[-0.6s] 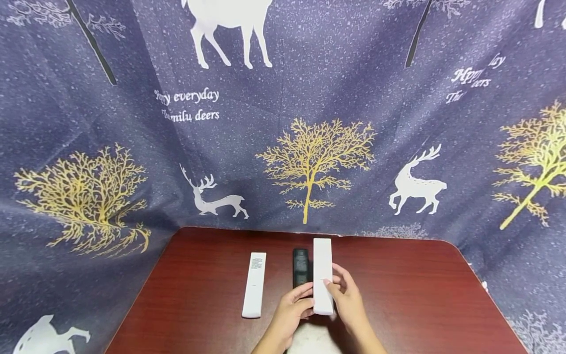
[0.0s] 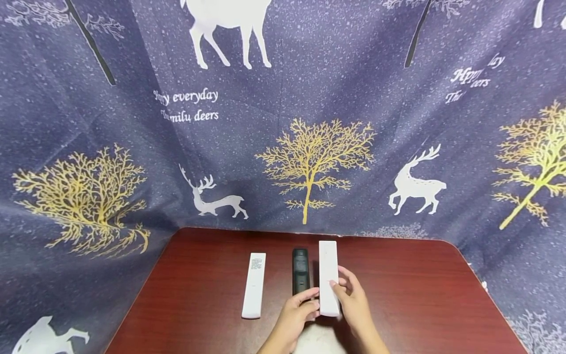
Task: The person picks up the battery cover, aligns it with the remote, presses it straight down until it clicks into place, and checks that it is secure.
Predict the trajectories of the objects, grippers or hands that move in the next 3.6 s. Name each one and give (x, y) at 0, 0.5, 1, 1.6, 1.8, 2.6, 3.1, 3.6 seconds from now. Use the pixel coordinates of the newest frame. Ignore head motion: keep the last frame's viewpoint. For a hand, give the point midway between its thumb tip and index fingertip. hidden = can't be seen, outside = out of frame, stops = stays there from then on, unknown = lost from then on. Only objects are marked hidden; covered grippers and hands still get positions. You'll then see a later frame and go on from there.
white remote control: (329, 278) (334, 280) (337, 281) (339, 282) stops
left hand: (318, 298) (324, 305) (329, 310) (332, 314) (333, 314) (335, 315) (337, 317) (338, 319)
right hand: (334, 275) (338, 275) (341, 276) (343, 279) (344, 279) (344, 279) (347, 281) (348, 283)

